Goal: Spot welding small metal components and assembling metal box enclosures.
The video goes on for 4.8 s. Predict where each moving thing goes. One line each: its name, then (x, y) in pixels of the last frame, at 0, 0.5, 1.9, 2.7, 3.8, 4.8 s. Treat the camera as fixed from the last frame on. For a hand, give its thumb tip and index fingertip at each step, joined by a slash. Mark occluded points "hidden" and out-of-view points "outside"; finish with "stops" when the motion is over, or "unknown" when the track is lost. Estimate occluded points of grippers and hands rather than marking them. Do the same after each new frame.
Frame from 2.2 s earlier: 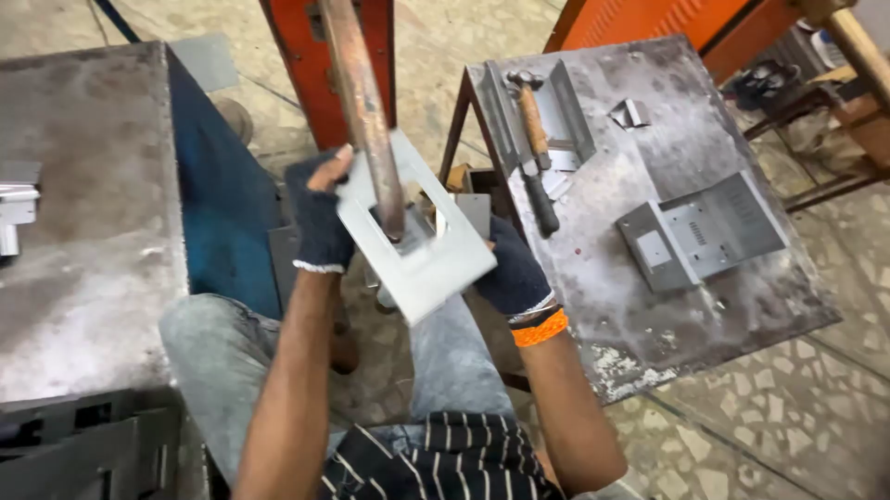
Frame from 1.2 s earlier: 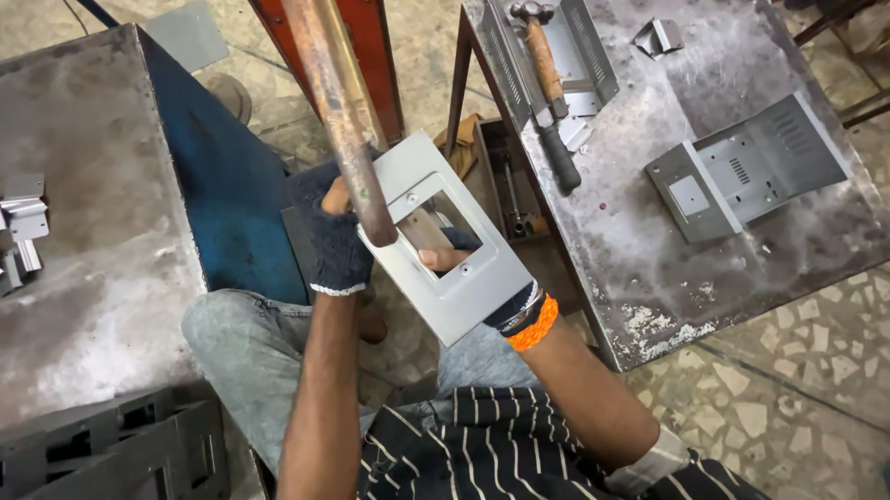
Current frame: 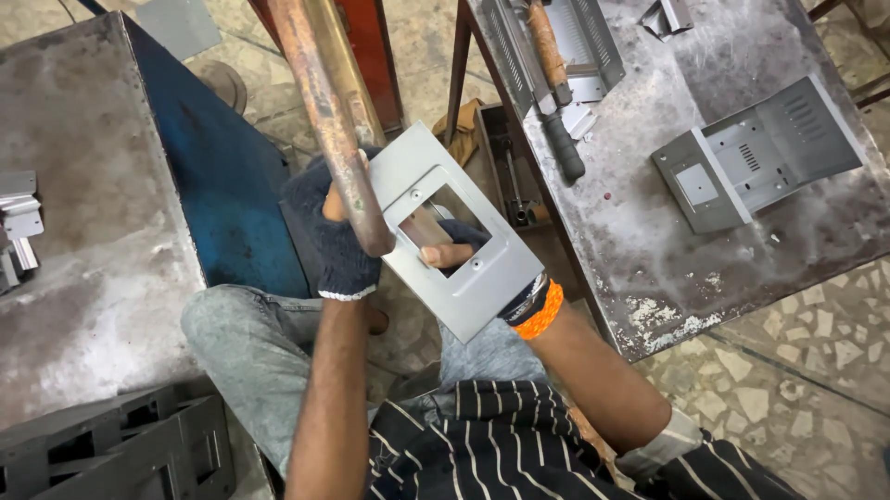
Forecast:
grey metal enclosure with window: (448, 233) (452, 232) (395, 199) (361, 189) (353, 232) (376, 213)
small bent metal bracket: (426, 231) (426, 232) (410, 209) hidden hidden (369, 224)
left hand: (361, 176)/(367, 163) (388, 192)/(392, 184) (315, 191)/(313, 186) (394, 271)/(366, 224) (335, 302)/(262, 249) (277, 209)/(309, 206)
right hand: (425, 254)/(420, 241) (430, 253)/(417, 241) (477, 186)/(455, 180) (427, 165)/(397, 168) (434, 192)/(401, 176) (443, 182)/(417, 173)

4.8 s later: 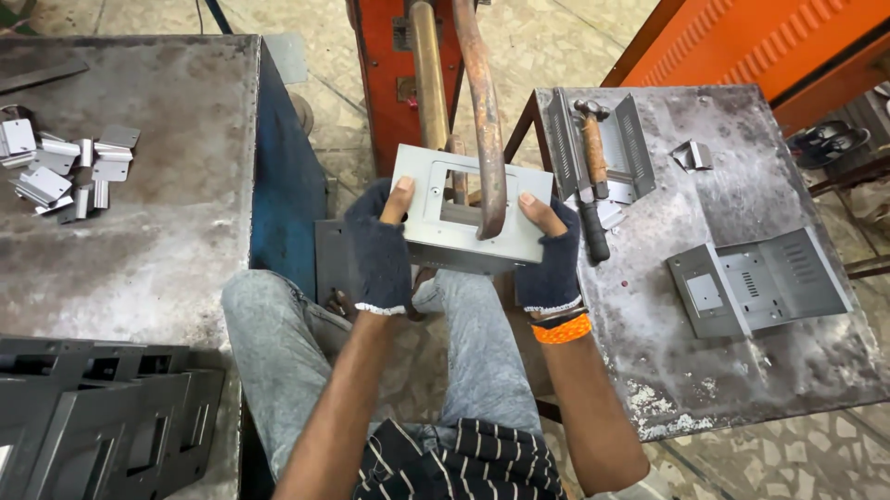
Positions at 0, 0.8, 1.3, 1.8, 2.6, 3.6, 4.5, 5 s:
grey metal enclosure with window: (470, 208) (495, 231) (529, 243) (421, 318) outside outside outside (2, 363)
small bent metal bracket: (462, 215) (478, 226) (514, 273) (275, 492) outside outside outside outside
left hand: (405, 182)/(419, 192) (410, 191)/(426, 223) (414, 223)/(432, 270) (198, 394)/(260, 395) outside outside outside outside
right hand: (529, 198)/(506, 190) (554, 211)/(546, 195) (572, 262)/(558, 245) unknown

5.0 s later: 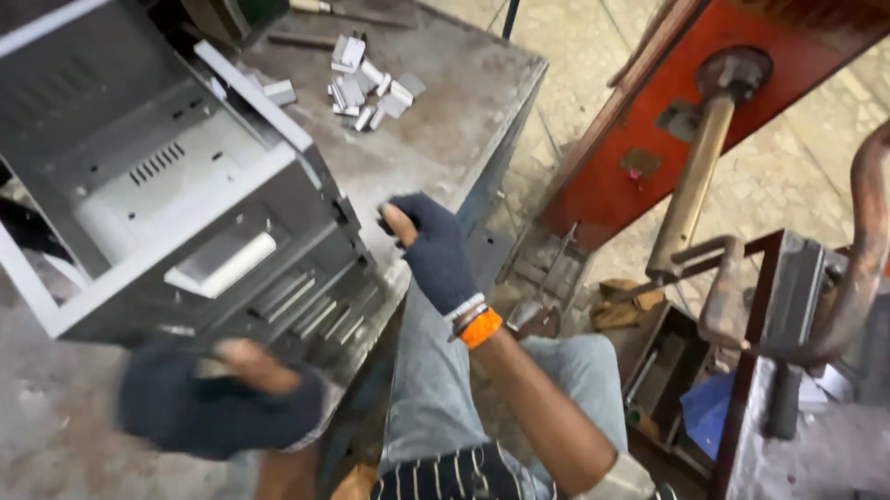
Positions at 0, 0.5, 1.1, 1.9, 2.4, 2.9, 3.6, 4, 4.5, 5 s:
bunch of small metal brackets: (373, 97) (373, 97) (373, 97) (387, 108) (387, 112) (391, 112) (402, 132) (405, 139) (398, 125) (407, 129)
left hand: (223, 341)/(208, 340) (418, 170)/(404, 151) (353, 78)/(320, 79) (388, 111)/(377, 105) (390, 115)/(369, 105) (391, 110)/(372, 101) (402, 134)/(391, 124) (400, 136)/(392, 129) (403, 130)/(375, 124) (408, 126)/(379, 121)
right hand: (387, 210)/(385, 216) (442, 186)/(444, 169) (396, 102)/(408, 72) (395, 117)/(396, 98) (392, 109)/(396, 96) (397, 100)/(399, 91) (411, 125)/(407, 120) (411, 137)/(411, 130) (407, 109)/(411, 97) (382, 97)/(380, 86)

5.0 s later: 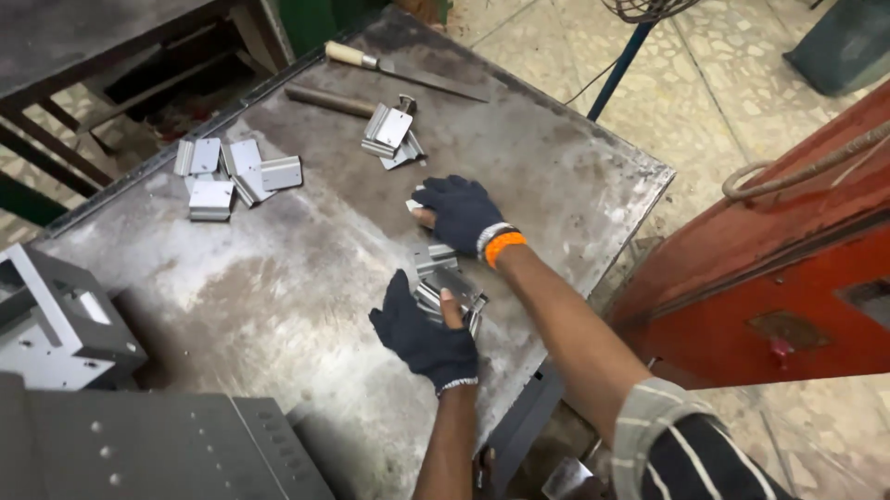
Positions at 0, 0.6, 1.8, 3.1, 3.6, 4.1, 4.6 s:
bunch of small metal brackets: (445, 289) (431, 296) (434, 368) outside outside outside outside
left hand: (447, 293)/(399, 276) (433, 288)/(403, 272) (412, 407)/(418, 354) outside outside outside unknown
right hand: (414, 220)/(416, 197) (443, 286)/(434, 273) (460, 413)/(451, 372) unknown

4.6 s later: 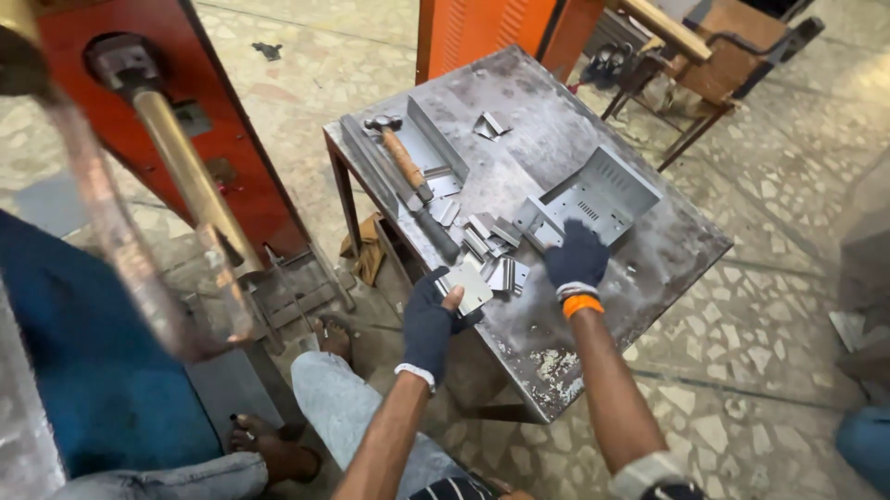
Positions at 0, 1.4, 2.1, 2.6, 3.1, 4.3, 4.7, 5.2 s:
grey metal enclosure with window: (587, 208) (233, 352) (207, 339) (261, 320) (271, 311) (303, 313) (300, 318) (272, 304)
small bent metal bracket: (464, 287) (45, 296) (261, 413) (297, 301) (294, 313) (274, 315) (269, 321) (274, 315)
left hand: (457, 289)/(451, 272) (21, 326)/(78, 315) (222, 450)/(240, 455) (159, 274)/(186, 277) (155, 256)/(170, 285) (230, 305)/(229, 284) (226, 298)/(242, 291) (174, 271)/(199, 276)
right hand: (549, 239)/(567, 219) (261, 321)/(273, 300) (250, 448)/(251, 396) (345, 273)/(337, 263) (307, 331)/(300, 305) (276, 332)/(272, 330) (266, 341)/(266, 334) (274, 336)/(268, 335)

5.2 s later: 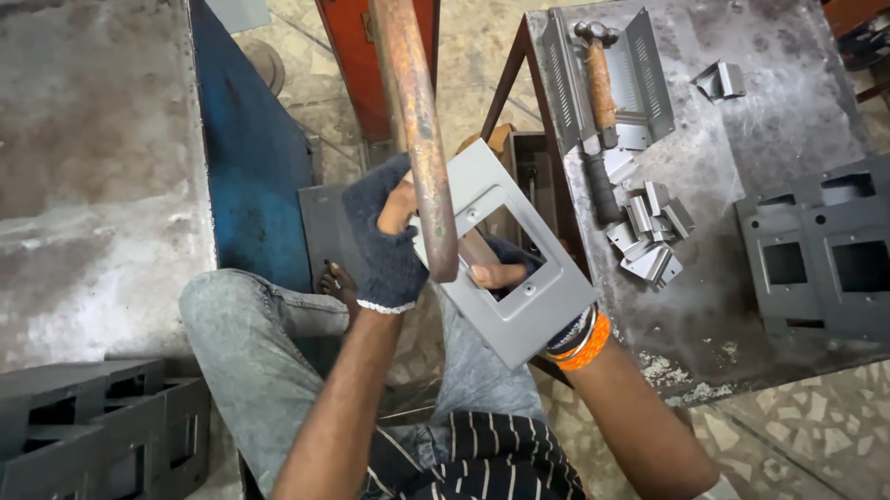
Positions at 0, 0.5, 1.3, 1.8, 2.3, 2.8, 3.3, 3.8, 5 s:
grey metal enclosure with window: (498, 253) (505, 254) (390, 264) (401, 243) (410, 245) (430, 249) (470, 265) (381, 476) outside
small bent metal bracket: (476, 251) (491, 254) hidden hidden hidden hidden (470, 263) (375, 465) hidden
left hand: (421, 180)/(434, 190) (410, 180)/(416, 193) (442, 347)/(397, 263) (416, 318)/(413, 295) (435, 309)/(414, 272) (432, 310)/(406, 278) (450, 344)/(396, 280) (220, 473)/(267, 476) unknown
right hand: (476, 278)/(456, 265) (505, 263)/(489, 248) (483, 230)/(448, 232) (492, 220)/(460, 233) (464, 255)/(478, 209) (519, 214)/(498, 230) (552, 226)/(517, 213) (481, 408)/(478, 398) unknown

